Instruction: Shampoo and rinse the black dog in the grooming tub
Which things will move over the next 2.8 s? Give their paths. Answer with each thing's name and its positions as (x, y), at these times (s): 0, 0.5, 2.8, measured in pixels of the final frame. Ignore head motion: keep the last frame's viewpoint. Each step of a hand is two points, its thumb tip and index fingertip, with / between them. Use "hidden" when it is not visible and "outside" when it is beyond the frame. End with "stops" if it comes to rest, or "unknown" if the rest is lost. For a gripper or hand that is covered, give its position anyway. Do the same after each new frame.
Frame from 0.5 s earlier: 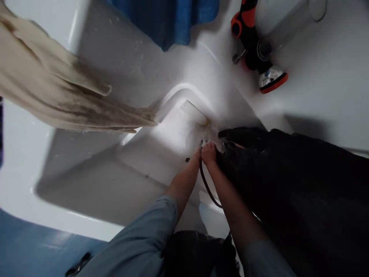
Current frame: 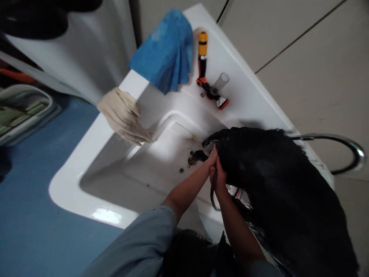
brown shower hose with spray head: (213, 187) (276, 218) (236, 203)
right hand: (211, 167)/(214, 156) (282, 184)/(276, 157) (233, 181)/(236, 164)

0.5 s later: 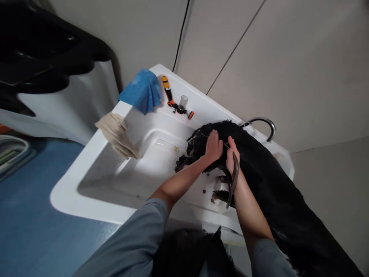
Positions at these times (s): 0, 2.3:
brown shower hose with spray head: (235, 175) (212, 180)
left hand: (219, 137)/(219, 130) (193, 143)/(199, 143)
right hand: (229, 148)/(227, 137) (205, 163)/(207, 152)

